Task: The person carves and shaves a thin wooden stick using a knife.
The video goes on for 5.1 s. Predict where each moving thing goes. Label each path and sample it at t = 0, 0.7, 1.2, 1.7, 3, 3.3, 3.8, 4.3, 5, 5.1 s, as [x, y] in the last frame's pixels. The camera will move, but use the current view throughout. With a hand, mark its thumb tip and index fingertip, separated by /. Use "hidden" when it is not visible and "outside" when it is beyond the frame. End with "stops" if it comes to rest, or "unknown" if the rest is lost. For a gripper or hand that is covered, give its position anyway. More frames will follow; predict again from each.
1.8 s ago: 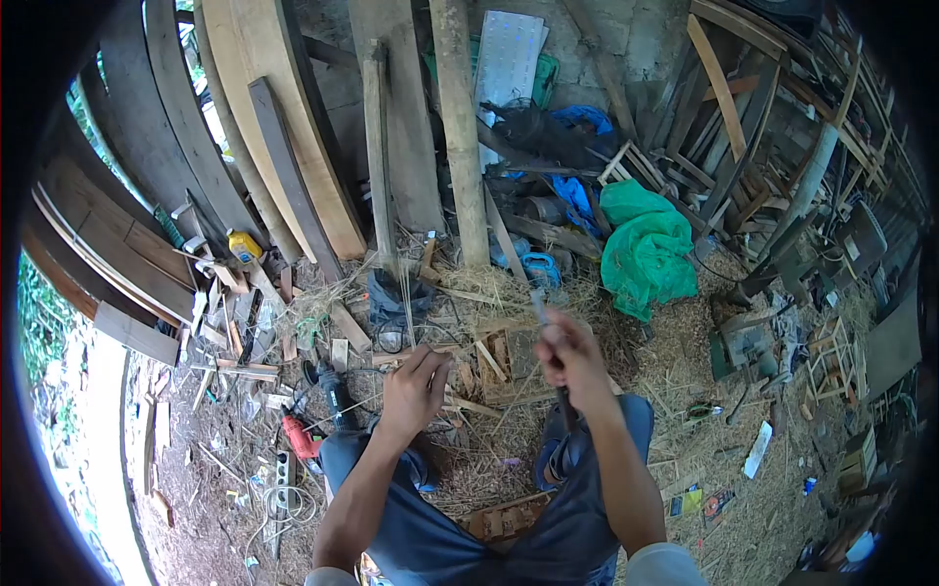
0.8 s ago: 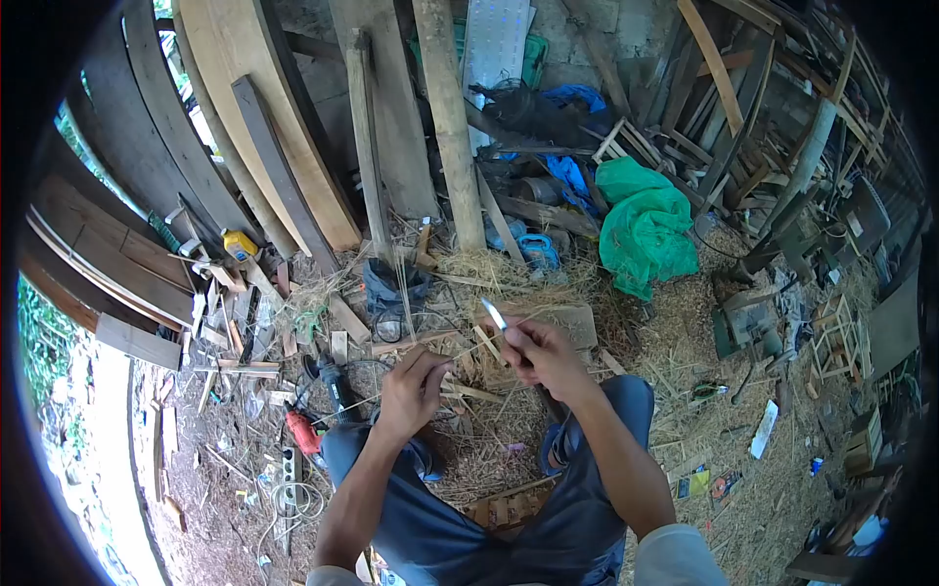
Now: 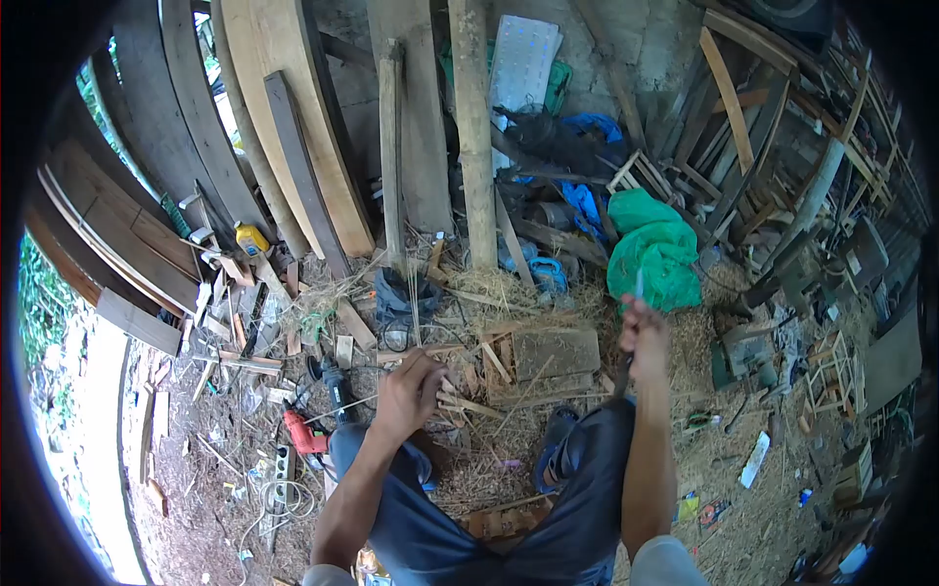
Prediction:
knife with dark handle: [632, 331] [552, 362] [564, 355] [594, 342] [511, 392] [508, 393] [524, 368] [541, 368] [544, 380] [541, 382]
thin wooden stick: [425, 379] [453, 378] [447, 378] [472, 350] [488, 355] [475, 338] [517, 241] [380, 258] [462, 316] [469, 319]
left hand: [440, 372]/[440, 368] [469, 380]/[472, 375] [471, 382]/[474, 376] [443, 378]/[448, 374] [491, 343]/[489, 339] [477, 341]/[474, 326] [481, 360]/[481, 351] [479, 337]/[475, 335] [518, 341]/[515, 343] [520, 346]/[516, 347]
right hand: [633, 300]/[618, 300] [543, 337]/[526, 345] [555, 326]/[541, 333] [598, 308]/[578, 312] [497, 358]/[492, 369] [487, 367]/[482, 384] [515, 350]/[499, 336] [533, 349]/[526, 346] [544, 382]/[543, 381] [541, 380]/[543, 379]

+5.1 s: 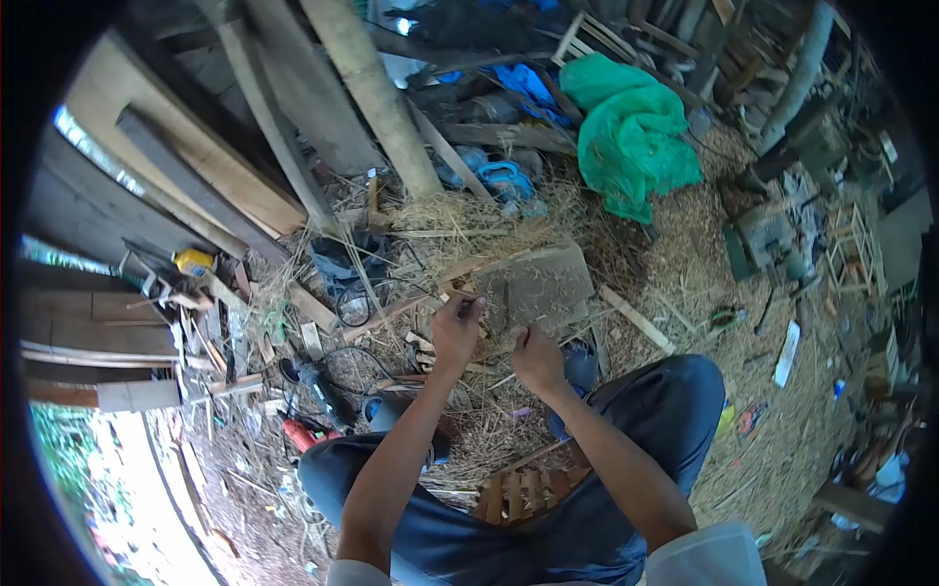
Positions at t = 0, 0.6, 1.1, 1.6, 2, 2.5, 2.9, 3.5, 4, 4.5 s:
knife with dark handle: [519, 337] [505, 332] [504, 331] [514, 333] [511, 338] [517, 337] [511, 334] [528, 335] [497, 288] [456, 304]
thin wooden stick: [403, 286] [420, 275] [419, 278] [414, 282] [412, 281] [411, 282] [410, 284] [404, 278] [346, 286] [275, 309]
left hand: [479, 300]/[475, 302] [490, 300]/[484, 304] [489, 303]/[483, 305] [485, 306]/[480, 307] [486, 301]/[480, 306] [485, 301]/[479, 306] [481, 303]/[477, 307] [473, 306]/[470, 308] [434, 302]/[439, 301] [385, 318]/[397, 315]
right hand: [519, 336]/[522, 331] [510, 354]/[512, 330] [509, 344]/[510, 339] [522, 351]/[522, 332] [516, 353]/[515, 341] [523, 356]/[523, 349] [519, 352]/[517, 339] [526, 346]/[533, 340] [477, 299]/[483, 317] [431, 333]/[437, 321]

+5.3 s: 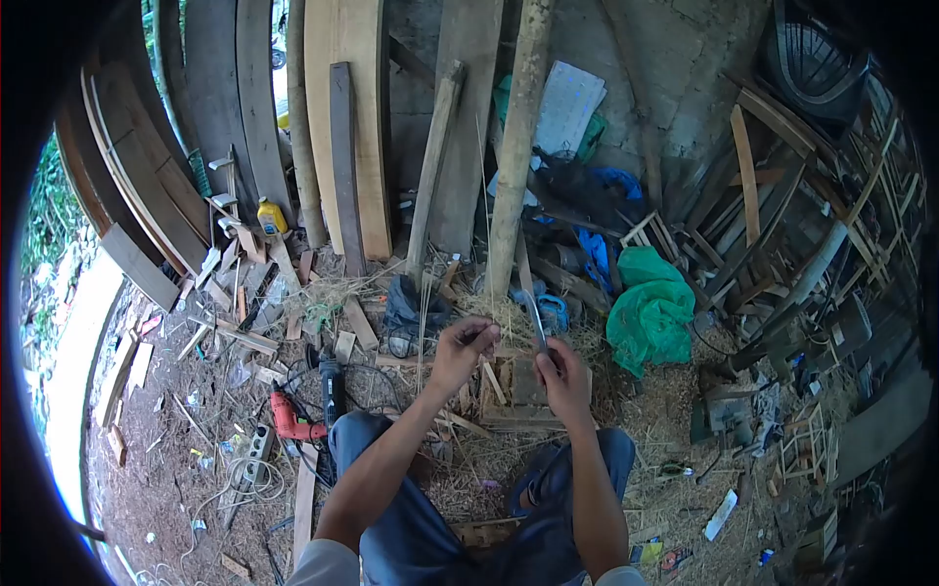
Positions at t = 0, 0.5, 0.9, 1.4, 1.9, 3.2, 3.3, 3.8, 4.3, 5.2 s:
knife with dark handle: [543, 349] [542, 371] [572, 366] [567, 362] [551, 371] [547, 373] [578, 364] [564, 365] [619, 366] [542, 371]
thin wooden stick: [486, 249] [569, 327] [584, 339] [568, 343] [552, 354] [556, 356] [574, 347] [557, 348] [515, 342] [482, 254]
left hand: [496, 328]/[497, 329] [518, 370]/[516, 364] [511, 369]/[514, 360] [502, 369]/[509, 359] [502, 376]/[510, 367] [505, 369]/[506, 366] [492, 367]/[493, 361] [489, 356]/[491, 353] [424, 334]/[431, 331] [512, 341]/[512, 339]
right hand: [543, 350]/[537, 342] [539, 359]/[529, 352] [570, 352]/[561, 351] [564, 345]/[553, 346] [548, 359]/[538, 366] [541, 362]/[536, 365] [575, 346]/[568, 352] [567, 351]/[561, 353] [620, 350]/[610, 349] [527, 367]/[524, 373]

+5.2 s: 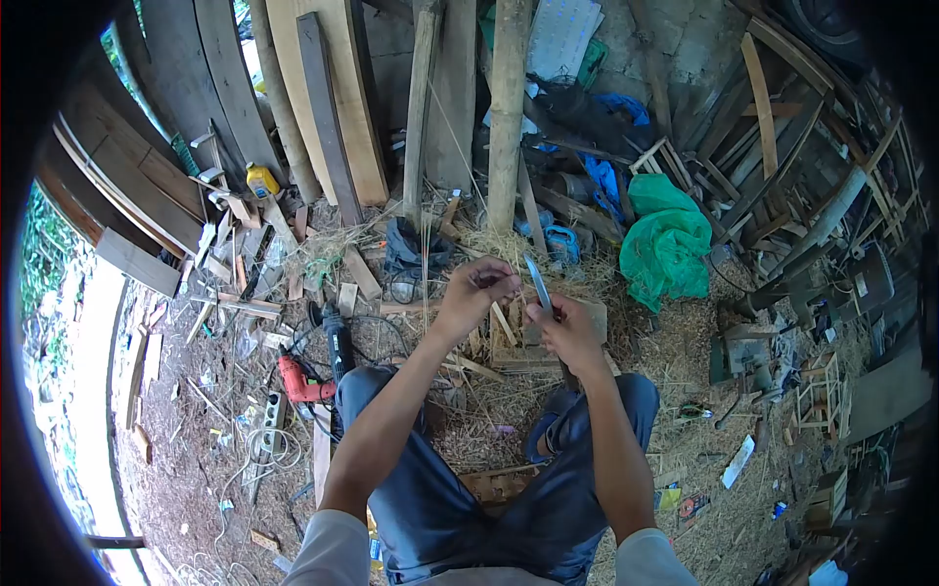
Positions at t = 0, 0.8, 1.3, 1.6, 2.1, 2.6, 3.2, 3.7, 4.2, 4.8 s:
knife with dark handle: [550, 312] [549, 317] [610, 290] [587, 296] [576, 295] [559, 302] [545, 308] [558, 303] [578, 296] [538, 316]
thin wooden stick: [472, 183] [473, 275] [554, 303] [541, 304] [528, 301] [525, 304] [525, 304] [522, 300] [518, 297] [514, 298]
left hand: [513, 280]/[514, 277] [470, 250]/[473, 248] [534, 317]/[535, 313] [530, 315]/[533, 307] [521, 309]/[523, 301] [524, 307]/[524, 302] [524, 308]/[527, 304] [522, 307]/[521, 303] stops
right hand: [532, 307]/[529, 315] [543, 309]/[537, 317] [610, 279]/[596, 282] [581, 291]/[573, 299] [563, 296]/[558, 301] [559, 297]/[554, 306] [546, 315]/[546, 311] [561, 301]/[561, 305] [556, 300]/[552, 306] [542, 304]/[540, 317]

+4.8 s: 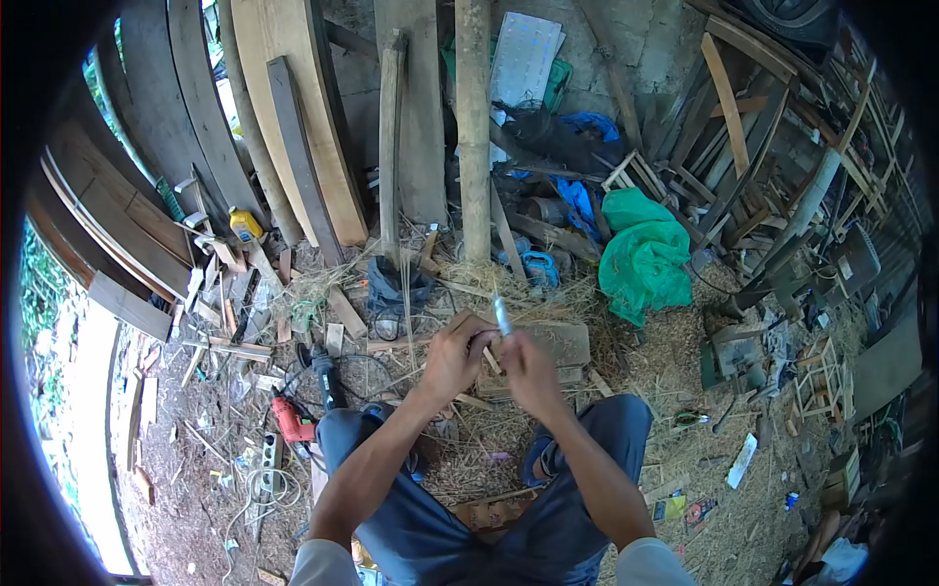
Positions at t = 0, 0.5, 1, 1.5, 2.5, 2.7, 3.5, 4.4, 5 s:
knife with dark handle: [509, 346] [560, 319] [523, 331] [562, 320] [533, 326] [539, 341] [604, 324] [547, 337] [562, 333]
thin wooden stick: [484, 331] [492, 327] [494, 332] [500, 330] [499, 327] [506, 326] [528, 329] [525, 333] [517, 329]
left hand: [490, 336]/[489, 330] [488, 340]/[492, 332] [494, 341]/[498, 332] [498, 340]/[496, 334] [487, 334]/[486, 328] [489, 337]/[487, 329] [479, 346]/[478, 340] [488, 345]/[486, 341] [468, 344]/[466, 340]
right hand: [511, 334]/[512, 346] [553, 317]/[546, 325] [516, 333]/[515, 340] [562, 307]/[543, 310] [529, 323]/[517, 323] [533, 324]/[523, 319] [601, 305]/[591, 303] [548, 326]/[540, 326] [560, 320]/[549, 320]

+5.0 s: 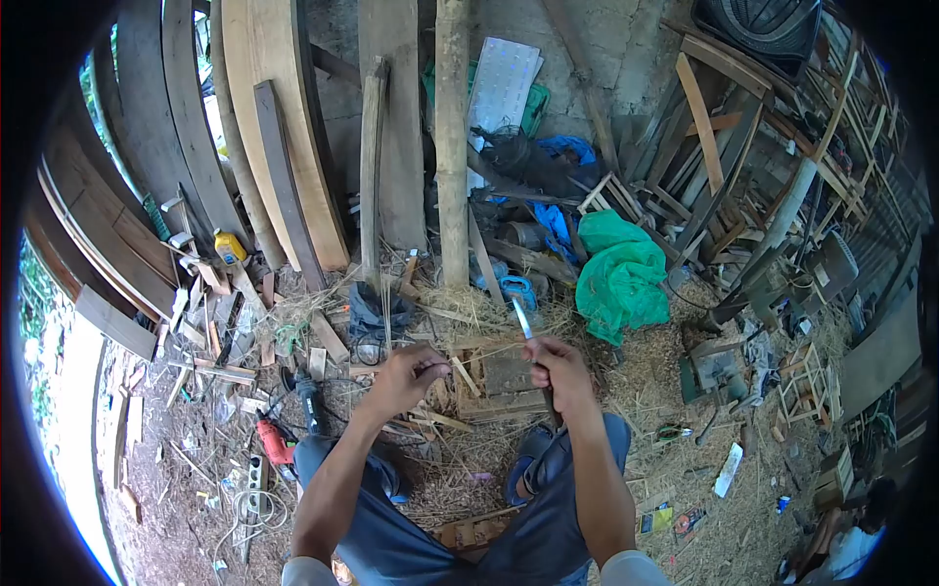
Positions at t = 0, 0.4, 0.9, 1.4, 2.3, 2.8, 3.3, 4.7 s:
knife with dark handle: [536, 356] [571, 343] [535, 352] [499, 360] [506, 362] [499, 362] [545, 343] [545, 351]
thin wooden stick: [491, 353] [488, 336] [482, 344] [477, 351] [471, 353] [427, 372] [445, 361] [458, 352]
left hand: [445, 368]/[444, 365] [417, 357]/[415, 352] [446, 359]/[445, 351] [464, 359]/[469, 354] [470, 366]/[480, 356] [457, 371]/[467, 359] [460, 364]/[466, 355] [429, 362]/[430, 357]
right hand: [533, 344]/[523, 344] [574, 325]/[564, 318] [532, 334]/[519, 323] [493, 351]/[482, 344] [501, 347]/[493, 351] [492, 351]/[487, 356] [538, 329]/[530, 328] [544, 335]/[531, 333]

